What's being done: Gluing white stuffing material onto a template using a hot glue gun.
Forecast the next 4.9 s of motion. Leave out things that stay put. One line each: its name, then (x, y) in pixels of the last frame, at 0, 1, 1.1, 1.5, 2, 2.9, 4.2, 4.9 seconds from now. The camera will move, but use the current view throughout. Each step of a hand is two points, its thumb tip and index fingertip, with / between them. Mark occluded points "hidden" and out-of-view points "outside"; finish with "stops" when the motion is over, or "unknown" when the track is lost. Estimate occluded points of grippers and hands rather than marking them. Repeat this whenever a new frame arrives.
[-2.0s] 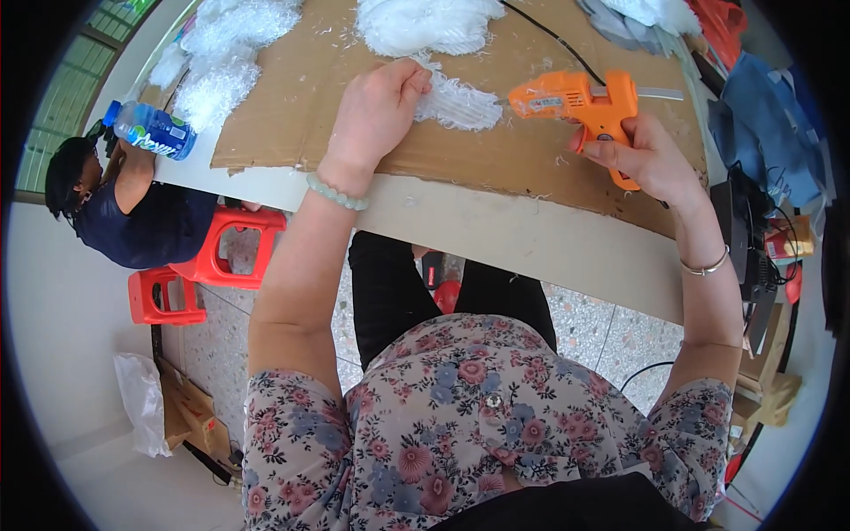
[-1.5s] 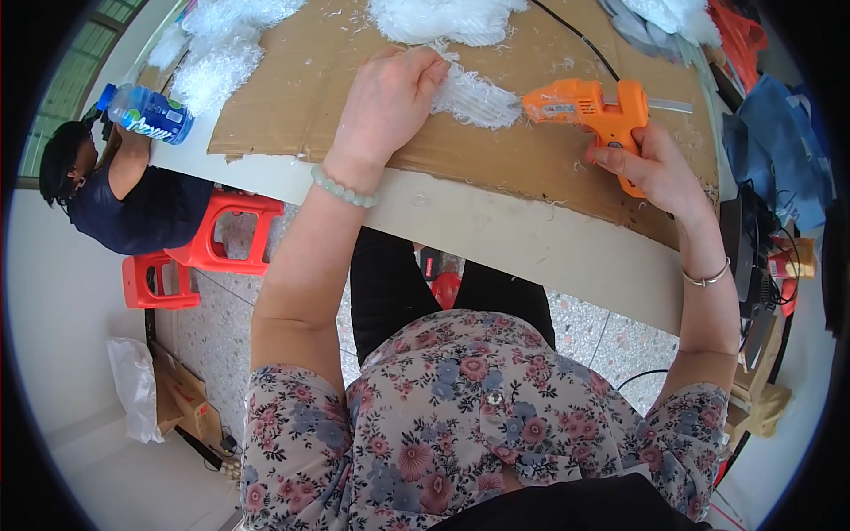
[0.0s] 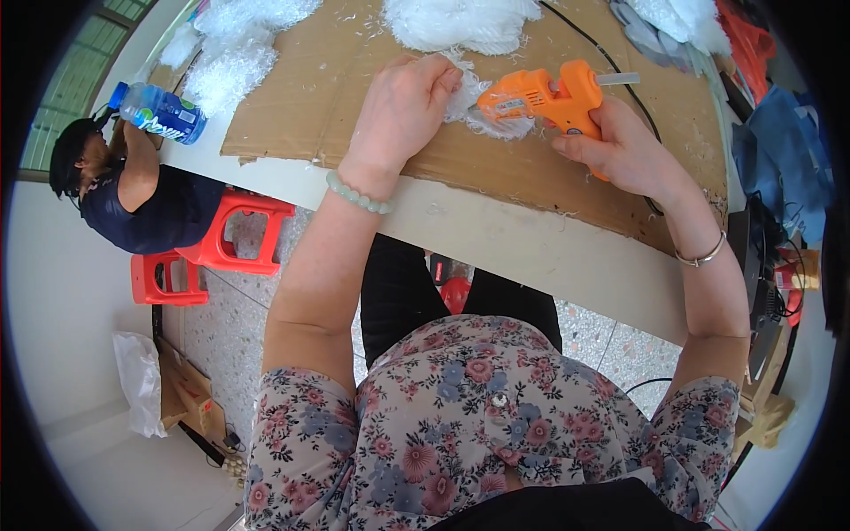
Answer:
orange hot glue gun: (552, 101) (592, 69) (592, 70) (593, 65) (592, 60) (598, 58) (610, 55) (537, 45)
white fluffy wing-shaped piece: (473, 98) (478, 99) (475, 98) (468, 98) (455, 93) (459, 93) (477, 97) (475, 93)
left hand: (455, 75)/(450, 81) (453, 118)/(460, 101) (451, 124)/(460, 110) (446, 99)/(445, 93) (428, 68)/(433, 66) (432, 86)/(442, 81) (465, 102)/(478, 99) (464, 102)/(479, 97)
right hand: (558, 145)/(554, 126) (581, 88)/(558, 76) (580, 86)/(558, 75) (583, 81)/(559, 69) (578, 77)/(554, 69) (583, 69)/(559, 60) (593, 60)/(575, 55) (520, 56)/(503, 53)

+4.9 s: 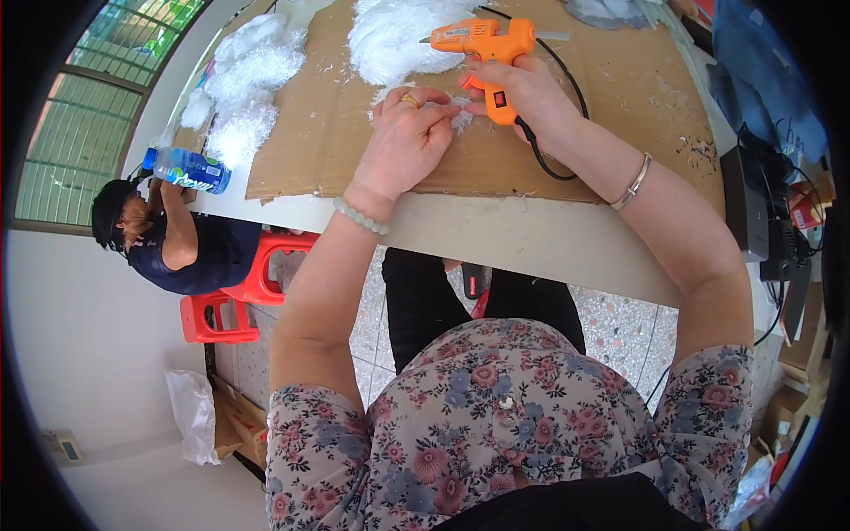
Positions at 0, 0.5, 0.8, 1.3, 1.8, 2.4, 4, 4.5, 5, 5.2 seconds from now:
orange hot glue gun: (489, 49) (496, 51) (496, 51) (499, 52) (496, 52) (521, 14) outside (588, 28) outside outside
white fluffy wing-shaped piece: (449, 109) (423, 105) (424, 100) (441, 103) (444, 105) (436, 110) (435, 107) (419, 113) (422, 117) (406, 105)
left hand: (439, 120)/(454, 112) (472, 181)/(468, 146) (450, 144)/(439, 127) (454, 124)/(449, 108) (449, 127)/(438, 116) (392, 96)/(413, 84) (373, 82)/(391, 76) (387, 104)/(378, 100) (398, 105)/(393, 90) (372, 95)/(369, 74)
right hand: (472, 65)/(464, 66) (479, 69)/(472, 71) (479, 68)/(470, 70) (479, 67)/(471, 67) (476, 71)/(469, 70) (530, 56)/(508, 32) (551, 24)/(530, 7) (541, 13)/outside (540, 20)/outside (544, 28)/(510, 0)

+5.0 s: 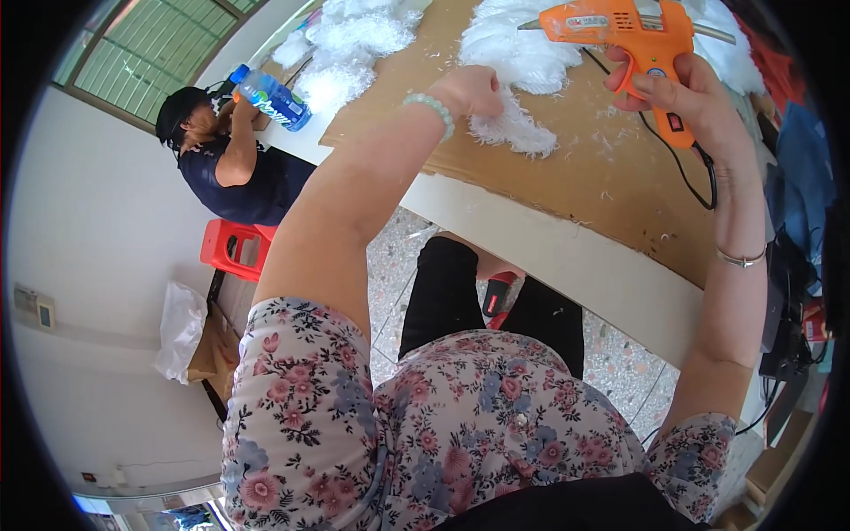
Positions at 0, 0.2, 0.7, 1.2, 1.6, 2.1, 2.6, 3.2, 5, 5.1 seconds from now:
orange hot glue gun: (635, 35) (638, 43) (636, 69) (572, 145) (602, 144) (652, 171) stops
white fluffy wing-shaped piece: (509, 127) (498, 111) (330, 76) (337, 76) (337, 76) (337, 76) hidden hidden hidden hidden
left hand: (491, 109)/(489, 94) (472, 91)/(474, 72) (301, 56)/(298, 58) (300, 62)/(293, 65) (287, 79)/(288, 65) (367, 90)/(388, 73) (506, 154)/(528, 111) (453, 290)/(498, 173) (464, 251)/(508, 227) (462, 247)/(496, 226)
right hand: (642, 77)/(618, 49) (643, 85)/(622, 52) (640, 102)/(621, 78) (612, 171)/(586, 132) (638, 170)/(615, 130) (689, 199)/(673, 154) (520, 181)/(506, 126) (465, 301)/(489, 292) (540, 238)/(551, 236) (534, 247)/(546, 246)

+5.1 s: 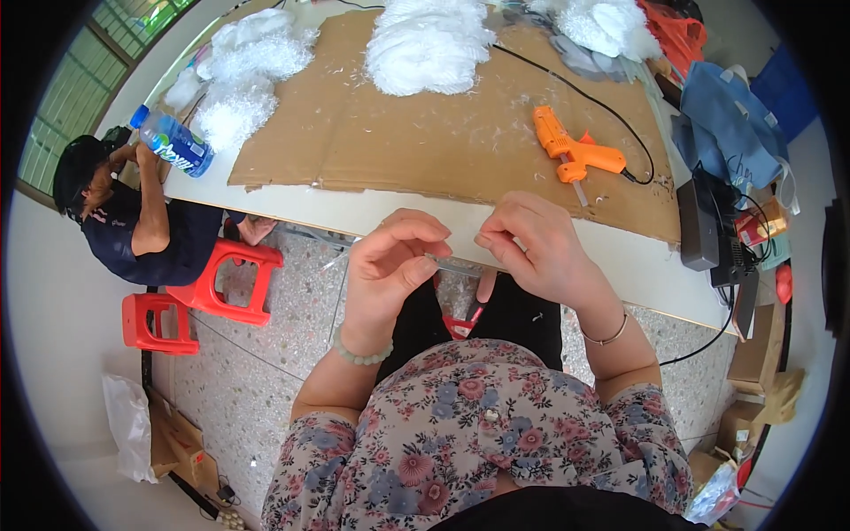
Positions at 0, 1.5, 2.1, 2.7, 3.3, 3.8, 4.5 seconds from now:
left hand: (422, 256)/(442, 229) (434, 211)/(432, 208) (345, 174)/(394, 209) (356, 199)/(399, 206) (377, 208)/(411, 205) (337, 180)/(376, 200) (394, 191)/(396, 177)
right hand: (482, 240)/(494, 236) (462, 214)/(454, 208) (437, 228)/(434, 199) (441, 198)/(433, 185) (452, 183)/(447, 176) (455, 199)/(453, 189) (479, 152)/(431, 156)

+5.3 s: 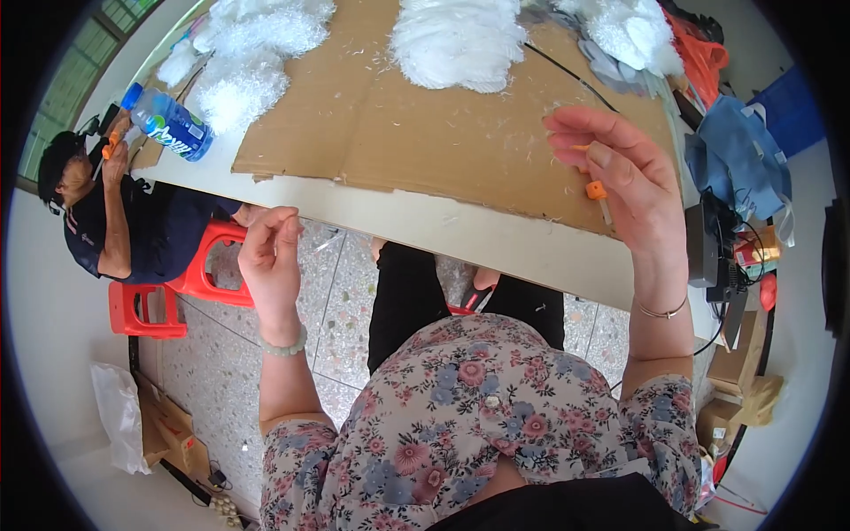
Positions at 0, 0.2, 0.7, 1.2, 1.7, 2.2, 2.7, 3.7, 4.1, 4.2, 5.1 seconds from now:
white fluffy wing-shaped piece: hidden hidden (465, 2) outside (472, 89) (479, 151) (458, 145) (463, 146) (468, 146) (482, 145) (505, 149)
left hand: (297, 220)/(295, 216) (253, 279)/(246, 259) (251, 264)/(255, 271) (384, 152)/(348, 72) (407, 119)/(414, 95) (420, 176)/(436, 157) (417, 134)/(415, 131) (408, 125)/(418, 118) (449, 188)/(452, 151) (460, 195)/(460, 153) (391, 140)/(389, 140)
right hand: (599, 141)/(559, 106) (552, 56)/(534, 40) (486, 1)/outside outside (553, 69)/(548, 60) (565, 160)/(555, 144) (508, 166)/(505, 147) (568, 178)/(556, 142) (518, 205)/(505, 176) (529, 207)/(520, 178) (630, 86)/(636, 77)

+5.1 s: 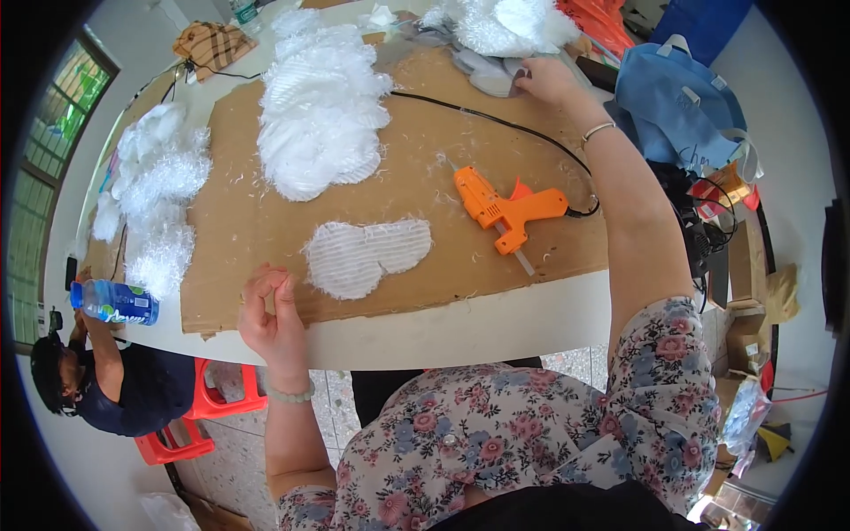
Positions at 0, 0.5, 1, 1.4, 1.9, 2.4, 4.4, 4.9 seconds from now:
clear plastic template: (497, 77) (523, 63) (471, 78) (412, 183) (400, 224) (320, 275) (333, 276) (318, 289)
left hand: (282, 278)/(280, 279) (284, 273)/(283, 271) (278, 262)/(273, 246) (366, 211)/(375, 188) (350, 225)/(369, 212) (269, 253)/(283, 238) (310, 292)/(326, 280) (291, 298)/(307, 285)
right hand: (519, 79)/(523, 64) (545, 52)/(547, 54) (507, 46)/(492, 55) (462, 108)/(442, 123) (428, 147)/(405, 159) (539, 62)/(537, 44) unknown

